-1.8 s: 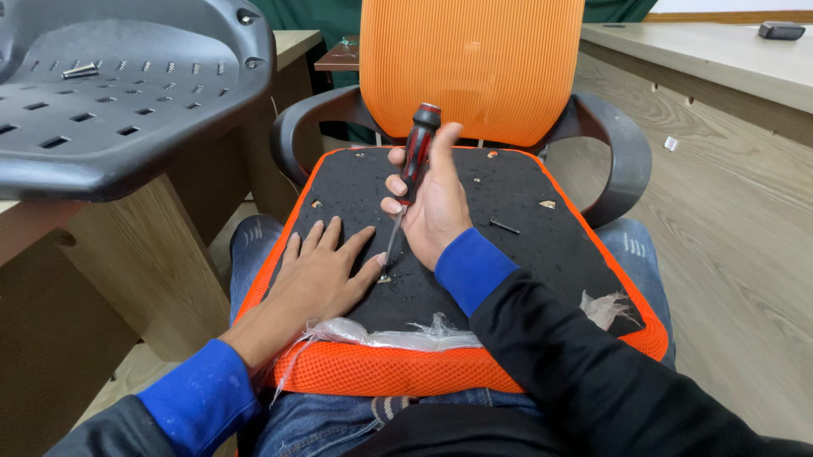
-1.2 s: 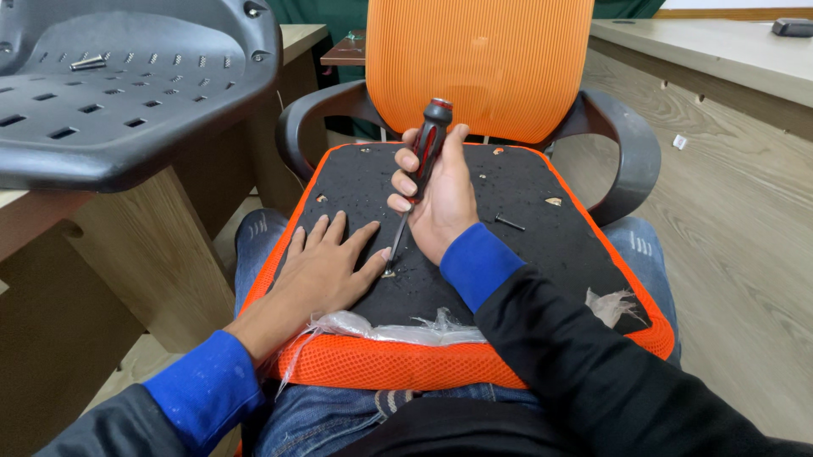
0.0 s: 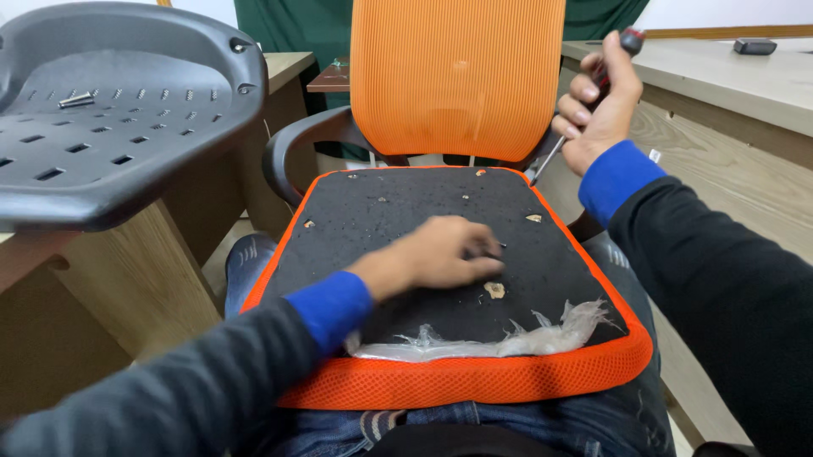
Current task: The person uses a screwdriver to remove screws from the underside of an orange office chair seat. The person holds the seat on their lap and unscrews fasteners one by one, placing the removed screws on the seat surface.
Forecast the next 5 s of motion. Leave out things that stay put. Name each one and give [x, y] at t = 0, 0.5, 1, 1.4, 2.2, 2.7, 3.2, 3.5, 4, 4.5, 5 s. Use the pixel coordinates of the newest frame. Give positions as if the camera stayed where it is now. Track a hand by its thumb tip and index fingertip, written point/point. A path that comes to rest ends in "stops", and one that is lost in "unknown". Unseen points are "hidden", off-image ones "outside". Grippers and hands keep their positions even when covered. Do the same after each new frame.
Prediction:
red and black screwdriver: [591, 99] [546, 181] [536, 206] [539, 193] [573, 142] [567, 140] [576, 149] [573, 143] [560, 148] stops
left hand: [496, 271]/[492, 256] [478, 250]/[475, 214] [442, 251]/[434, 227] [443, 252]/[433, 226] [441, 248]/[441, 240] [441, 249]/[441, 240] [493, 248]/[477, 210] [551, 275]/[524, 239] [544, 278]/[523, 244] stops
right hand: [610, 35]/[591, 68] [528, 190]/[547, 197] [523, 220]/[547, 215] [529, 204]/[546, 201] [560, 130]/[583, 85] [554, 144]/[577, 85] [594, 97]/[588, 106] [611, 91]/[581, 93] [594, 97]/[563, 102] [601, 95]/[567, 112] [602, 89]/[554, 125]

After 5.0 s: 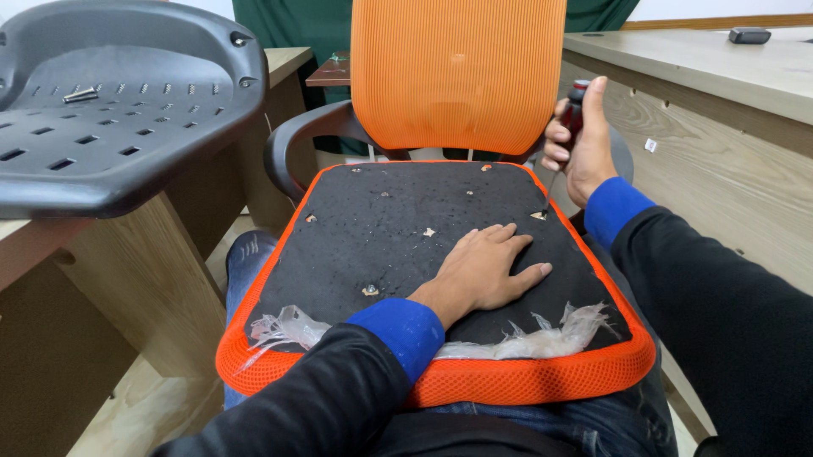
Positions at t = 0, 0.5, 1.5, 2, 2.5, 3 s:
red and black screwdriver: [567, 137] [556, 142] [574, 137] [586, 139] [573, 136] [564, 142]
left hand: [545, 272]/[525, 238] [544, 272]/[525, 238] [543, 273]/[526, 239] [518, 257]/[504, 234] stops
right hand: [612, 80]/[561, 117] [575, 109]/[551, 123] [592, 124]/[572, 132] [605, 130]/[578, 138] [599, 119]/[565, 136] [585, 129]/[555, 154]

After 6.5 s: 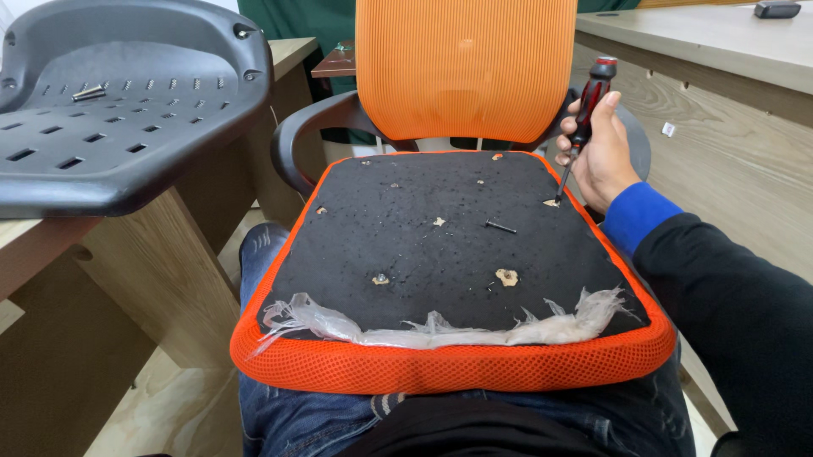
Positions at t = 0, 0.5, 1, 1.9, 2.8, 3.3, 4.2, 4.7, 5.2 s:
right hand: [618, 90]/[577, 110] [612, 91]/[581, 105] [608, 91]/[575, 111] [611, 97]/[575, 116] [617, 111]/[591, 118] [613, 108]/[591, 119] [607, 107]/[582, 119] [626, 110]/[590, 119] [615, 110]/[586, 122]

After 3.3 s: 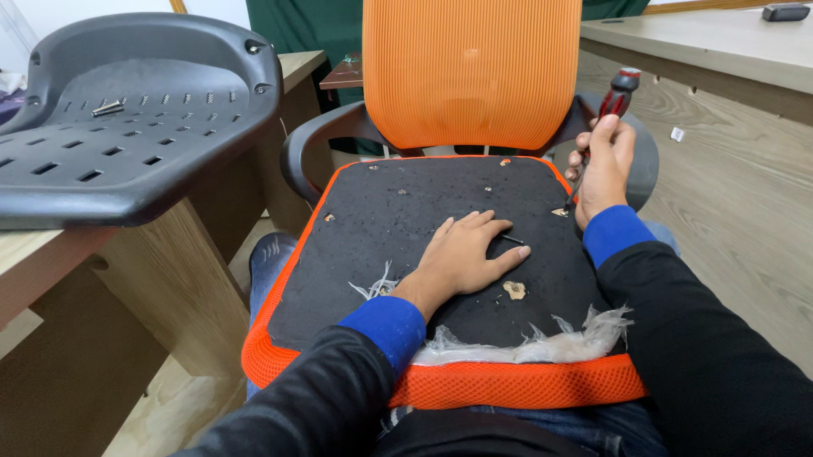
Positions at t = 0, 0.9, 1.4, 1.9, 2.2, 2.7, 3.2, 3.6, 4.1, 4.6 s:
left hand: [523, 254]/[505, 224] [519, 252]/[502, 225] [515, 247]/[483, 208] [512, 244]/[477, 212] [511, 242]/[473, 206] [508, 241]/[473, 209] stops

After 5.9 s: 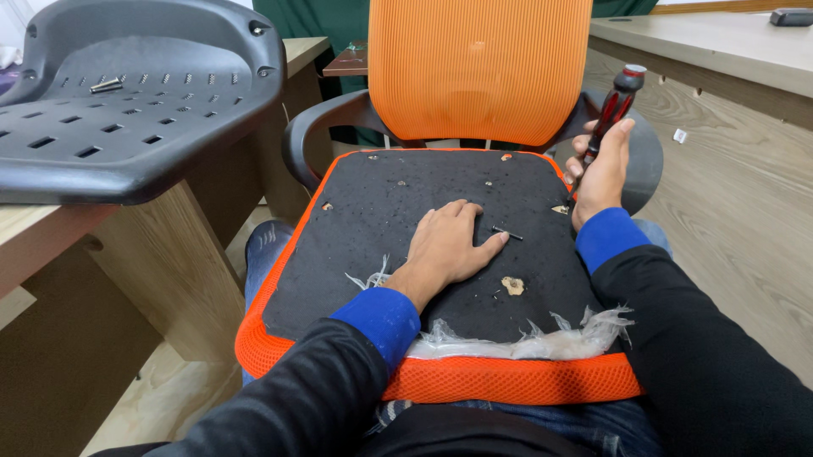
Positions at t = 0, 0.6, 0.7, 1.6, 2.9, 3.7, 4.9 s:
red and black screwdriver: [603, 127] [612, 127] [611, 128] [608, 126] [595, 127] [622, 127] [614, 124]
right hand: [629, 119]/[592, 129] [632, 118]/[603, 127] [644, 118]/[600, 128] [635, 120]/[602, 127] [612, 120]/[585, 131] [645, 123]/[614, 131] [633, 120]/[600, 122]

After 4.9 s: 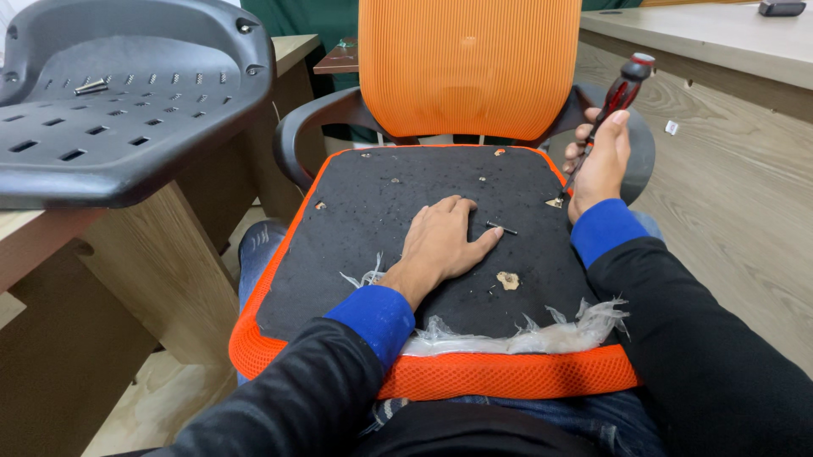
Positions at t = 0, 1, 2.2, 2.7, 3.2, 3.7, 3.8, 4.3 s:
right hand: [625, 111]/[592, 114] [641, 111]/[597, 119] [641, 111]/[601, 119] [610, 109]/[604, 112] [618, 107]/[598, 115] [630, 107]/[590, 117] [640, 108]/[594, 119] [625, 110]/[587, 119]

